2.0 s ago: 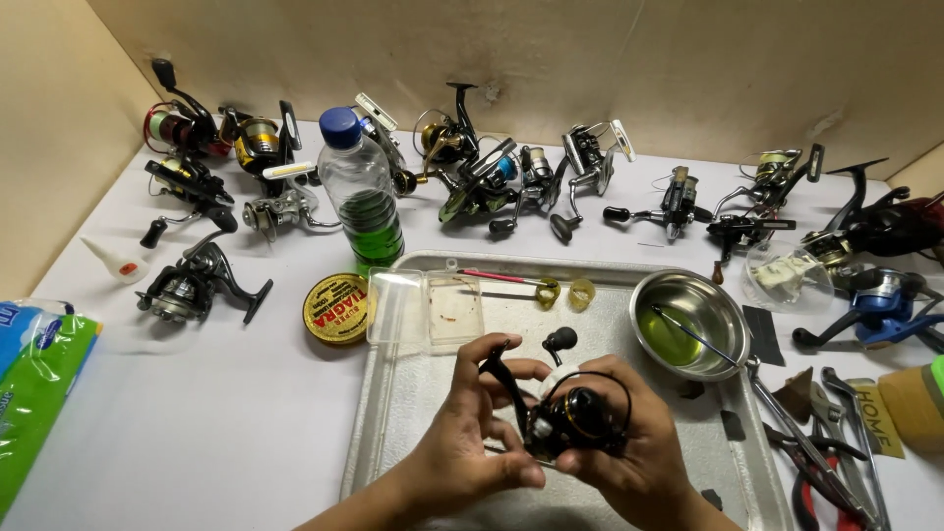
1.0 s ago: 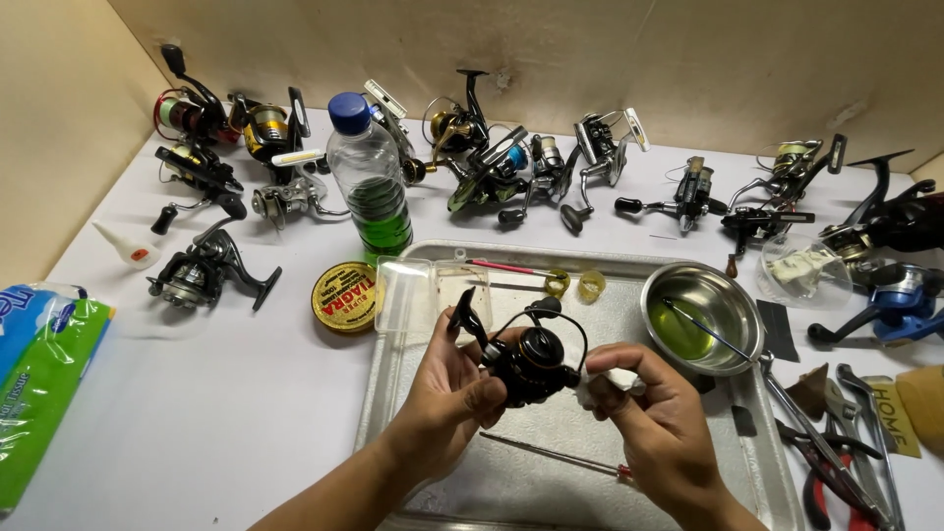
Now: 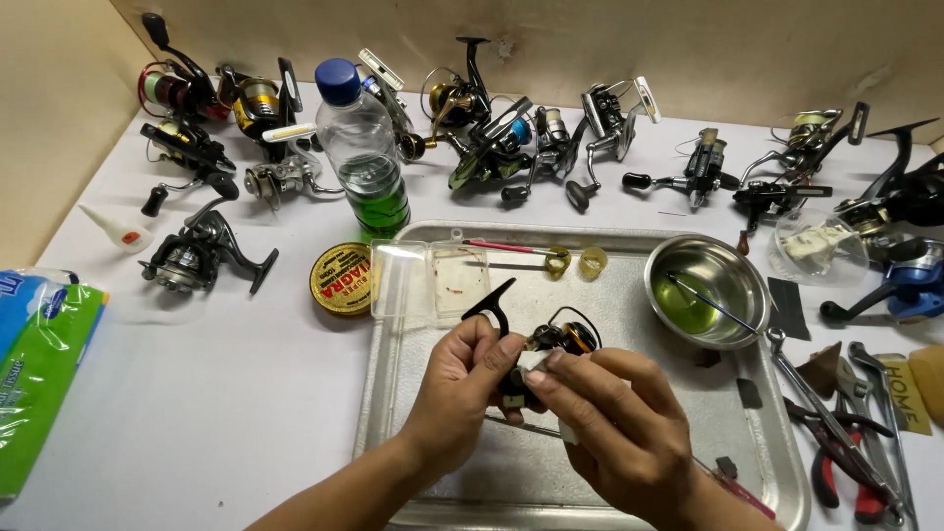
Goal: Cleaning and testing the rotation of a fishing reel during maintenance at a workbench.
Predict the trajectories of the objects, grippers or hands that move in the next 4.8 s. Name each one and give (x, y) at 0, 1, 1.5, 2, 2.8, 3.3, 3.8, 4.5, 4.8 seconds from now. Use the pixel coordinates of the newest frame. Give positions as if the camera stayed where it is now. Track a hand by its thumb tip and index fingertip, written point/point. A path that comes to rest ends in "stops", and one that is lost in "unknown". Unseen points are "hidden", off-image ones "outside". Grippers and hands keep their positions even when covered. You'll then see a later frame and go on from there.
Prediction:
small black spinning reel with gold trim: (543, 354) (553, 348) (488, 364) (484, 394) (501, 419) (521, 430) (511, 404) (537, 441) (550, 456)
crumpled white tissue: (537, 364) (534, 426) (576, 384) (601, 365) (501, 415) (536, 375) (554, 382) (567, 386) (567, 386)
left hand: (518, 340)/(490, 366) (524, 354)/(476, 382) (463, 346)/(455, 312) (490, 362)/(503, 321) (520, 350)/(565, 343) (535, 366)/(568, 330) (507, 336)/(540, 323) (537, 459)/(567, 413) (555, 469)/(601, 442)
right hand: (563, 409)/(533, 377) (533, 410)/(520, 385) (601, 374)/(587, 395) (594, 376)/(599, 348) (546, 446)/(505, 419) (560, 400)/(544, 387) (558, 401)/(565, 383) (551, 482)/(541, 471) (614, 488)/(583, 479)

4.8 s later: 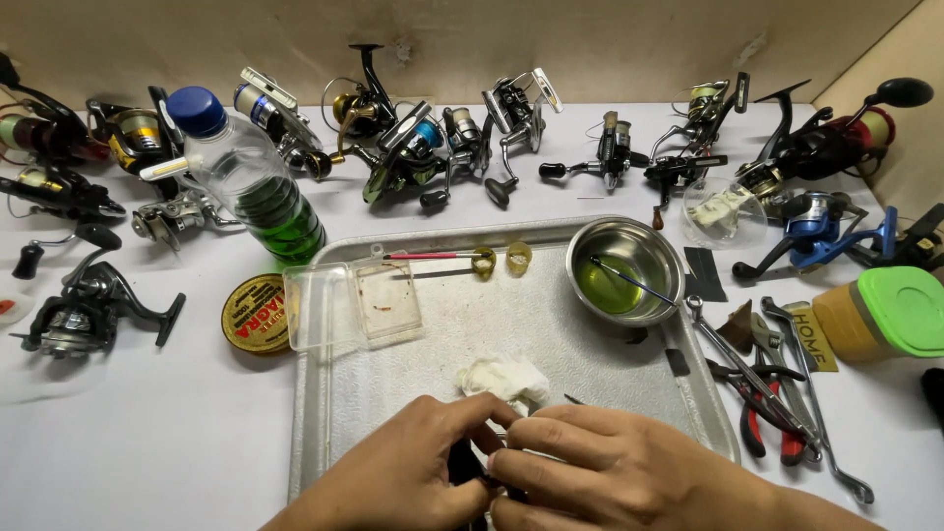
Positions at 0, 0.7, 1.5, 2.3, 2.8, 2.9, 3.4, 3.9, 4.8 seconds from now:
small black spinning reel with gold trim: (472, 472) (833, 172) (719, 78) (619, 116) (605, 122) (601, 124) (584, 132) stops
slim dark gray spinning reel: (614, 150) (614, 150) (604, 170) (613, 161) (607, 181) stops
silver and black spinning reel: (515, 109) (515, 109) (515, 109) (515, 109) (515, 109) (515, 109) (509, 133) (524, 125) (532, 121)
left hand: (480, 483)/(525, 446) (588, 159)/(591, 135) (583, 161)/(576, 172) (620, 156)/(598, 161) (551, 262)/(566, 283) (519, 310)/(524, 333) (421, 377)/(442, 386) (397, 386)/(401, 400) (397, 399)/(395, 404)
right hand: (522, 500)/(495, 495) (885, 230)/(895, 223) (737, 39)/(731, 48) (621, 100)/(622, 93) (569, 77)/(570, 70) (532, 72)/(529, 75) (525, 88)/(521, 108) (530, 44)/(519, 43) (345, 57)/(359, 59)

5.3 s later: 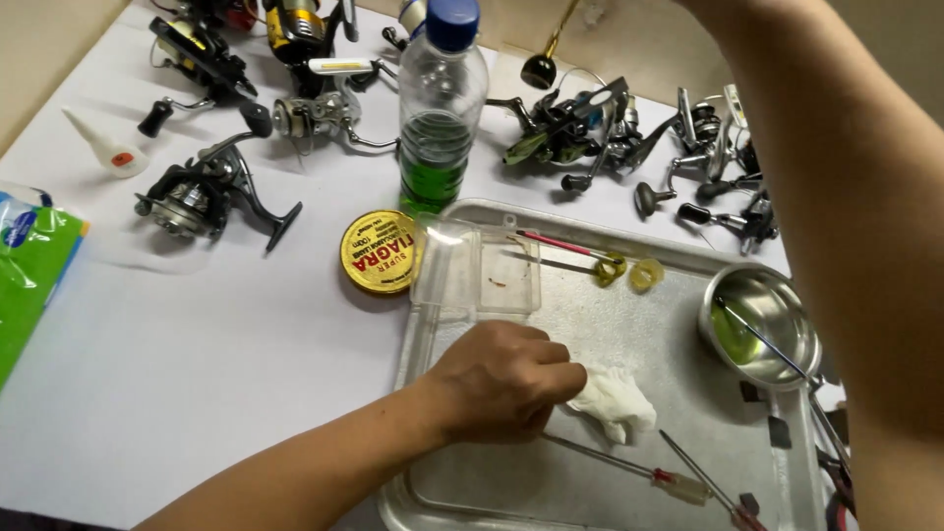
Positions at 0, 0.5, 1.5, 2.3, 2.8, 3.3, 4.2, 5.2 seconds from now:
crumpled white tissue: (612, 401) (612, 401) (592, 399) (591, 496) stops
black and gold spinning reel with gold handle: hidden hidden (550, 296) (596, 361) (609, 394) (604, 399) (595, 394) (593, 384)
left hand: (534, 375)/(539, 392) (566, 331)/(579, 343) (604, 342)/(584, 292) (651, 421)/(628, 364) (644, 456)/(618, 399) (640, 459)/(613, 408) (640, 452)/(612, 401) (637, 441)/(608, 397)

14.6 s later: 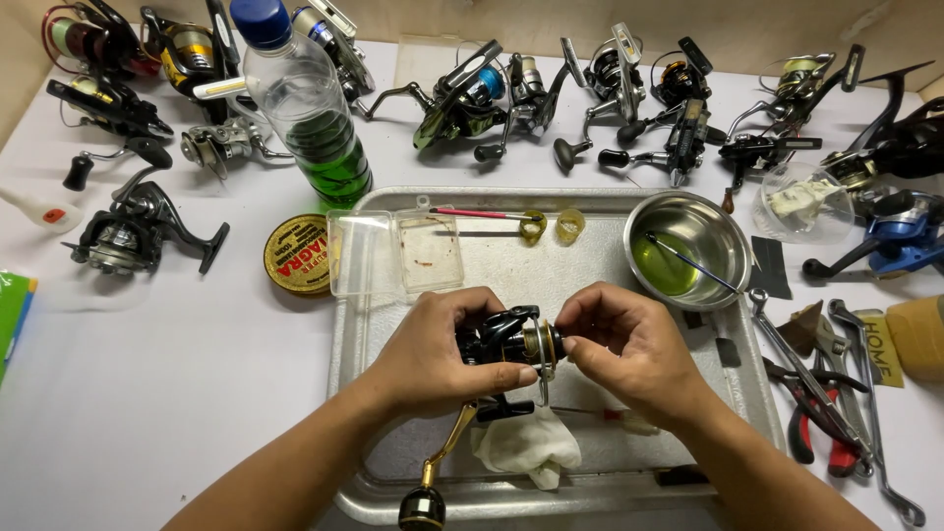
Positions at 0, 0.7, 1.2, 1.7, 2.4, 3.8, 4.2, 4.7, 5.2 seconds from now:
right hand: (564, 345)/(559, 329) (561, 337)/(560, 328) (562, 329)/(555, 327) (565, 344)/(563, 326) (560, 327)/(554, 343) (563, 325)/(561, 335) (560, 335)/(556, 337) (560, 326)/(547, 313) (559, 336)/(573, 335)

